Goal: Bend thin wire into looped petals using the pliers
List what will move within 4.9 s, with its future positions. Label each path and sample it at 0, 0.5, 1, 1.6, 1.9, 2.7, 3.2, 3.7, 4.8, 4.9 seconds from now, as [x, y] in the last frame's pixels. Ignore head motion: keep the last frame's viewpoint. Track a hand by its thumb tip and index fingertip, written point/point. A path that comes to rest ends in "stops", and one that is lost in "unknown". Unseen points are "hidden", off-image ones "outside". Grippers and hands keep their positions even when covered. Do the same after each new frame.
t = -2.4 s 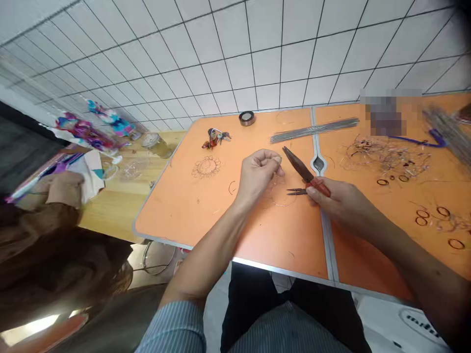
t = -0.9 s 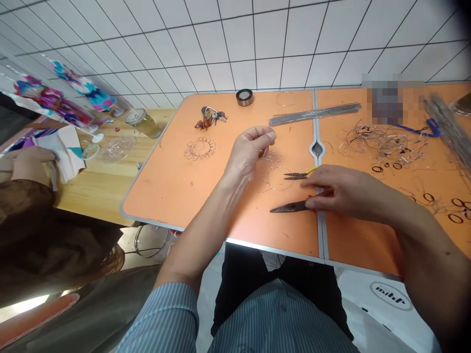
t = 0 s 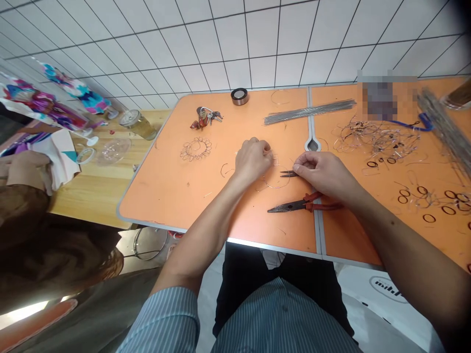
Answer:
left hand: [267, 154]/[269, 155] [277, 154]/[277, 158] [289, 149]/[287, 155] [287, 155]/[285, 159] [286, 155]/[285, 158] [287, 159]/[288, 160] [286, 161]/[289, 162] [292, 159]/[288, 161] [294, 152]/[292, 159] [295, 153]/[293, 161]
right hand: [294, 168]/[296, 173] [289, 172]/[291, 176] [290, 162]/[298, 165] [290, 161]/[299, 165] [296, 158]/[303, 163] [311, 156]/[305, 161] [315, 157]/[304, 170] [304, 153]/[310, 150] [301, 151]/[299, 154] [300, 151]/[297, 155]

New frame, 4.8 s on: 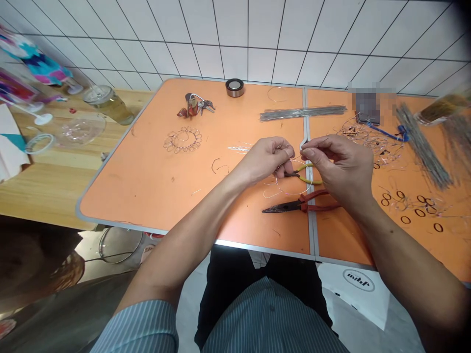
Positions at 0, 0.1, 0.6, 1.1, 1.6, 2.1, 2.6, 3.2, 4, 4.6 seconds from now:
left hand: [293, 151]/[292, 158] [294, 152]/[293, 160] [293, 153]/[293, 161] [296, 154]/[294, 164] [296, 158]/[294, 167] [290, 163]/[291, 167] [290, 160]/[289, 164] [290, 162]/[294, 161] [294, 159]/[295, 162] [301, 153]/[300, 157]
right hand: [302, 150]/[300, 153] [301, 150]/[297, 154] [314, 146]/[305, 152] [300, 155]/[295, 159] [298, 156]/[295, 160] [296, 160]/[288, 166] [291, 164]/[285, 168] [292, 154]/[297, 156] [296, 143]/[301, 152] [297, 145]/[302, 151]

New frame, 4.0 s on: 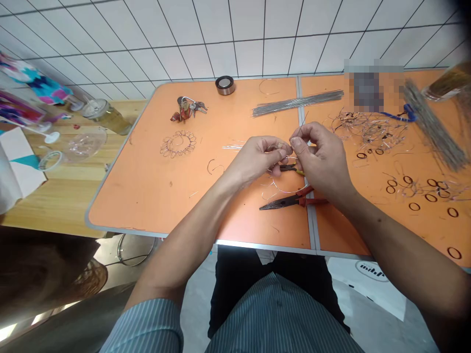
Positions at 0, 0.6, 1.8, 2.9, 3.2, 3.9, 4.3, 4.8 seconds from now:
thin wire ring with looped petals: [283, 176] [279, 172] stops
left hand: [287, 152]/[288, 156] [292, 146]/[291, 150] [284, 137]/[280, 142] [283, 138]/[277, 137] [289, 123]/[275, 135] [288, 123]/[274, 136] [293, 119]/[276, 135] [289, 119]/[274, 134]
right hand: [285, 136]/[293, 144] [288, 138]/[293, 143] [285, 152]/[290, 155] [281, 152]/[290, 151] [279, 149]/[290, 151] [280, 150]/[290, 151] [275, 145]/[287, 154] [280, 145]/[289, 153]

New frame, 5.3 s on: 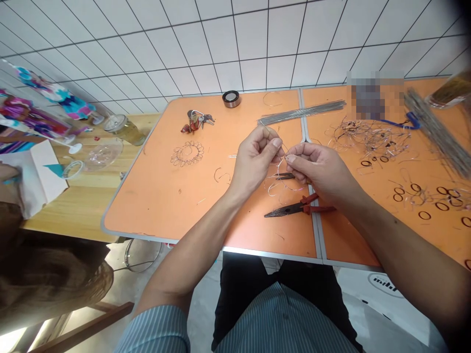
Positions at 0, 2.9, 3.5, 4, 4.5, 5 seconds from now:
red-handled long-nose pliers: [303, 207] hidden [333, 183] [336, 182] [337, 185] [339, 188]
thin wire ring with looped petals: [284, 177] [271, 192] [267, 197] [266, 199] [265, 200] [265, 202]
left hand: [289, 134]/[277, 146] [294, 152]/[275, 155] [293, 157]/[276, 157] [292, 163]/[277, 160] [294, 166]/[280, 164] [297, 171]/[282, 168]

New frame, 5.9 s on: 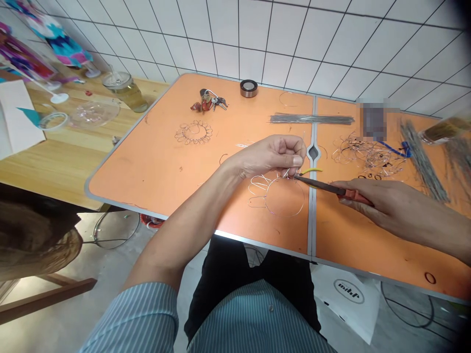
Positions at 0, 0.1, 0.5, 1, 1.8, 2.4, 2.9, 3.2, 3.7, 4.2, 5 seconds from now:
red-handled long-nose pliers: [343, 192] [342, 192] [342, 194] [343, 196] [333, 205] [326, 211] stops
thin wire ring with looped petals: [277, 193] [276, 193] [276, 193] [276, 194] [282, 180] [285, 183] [282, 186] [289, 184] [294, 185] [294, 186] [287, 184]
left hand: [319, 165]/[296, 163] [318, 165]/[296, 163] [318, 166]/[297, 163] [321, 166]/[297, 164] [321, 146]/[298, 148] [324, 144]/[298, 149] [307, 165]/[303, 164] [311, 167]/[305, 163] [311, 176]/[307, 167] [312, 172]/[306, 174] [301, 170]/[301, 172]
right hand: [342, 198]/[328, 188] [341, 197]/[327, 188] [342, 198]/[327, 190] [334, 200]/[339, 206] unknown

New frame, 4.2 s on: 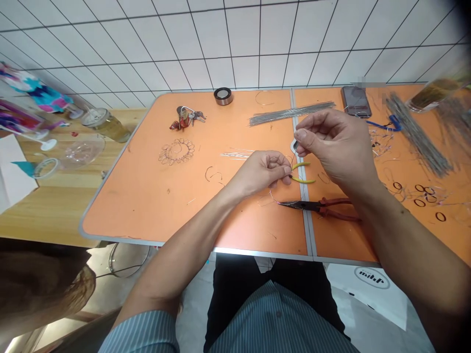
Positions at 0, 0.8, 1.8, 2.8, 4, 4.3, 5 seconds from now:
left hand: [294, 170]/[289, 173] [284, 169]/[284, 171] [284, 162]/[284, 175] [282, 158]/[282, 171] [283, 149]/[279, 154] [282, 149]/[276, 157] [280, 162]/[277, 154]
right hand: [289, 130]/[299, 129] [296, 146]/[289, 158] [303, 138]/[292, 152] [292, 153]/[287, 159] [273, 163]/[288, 160] stops

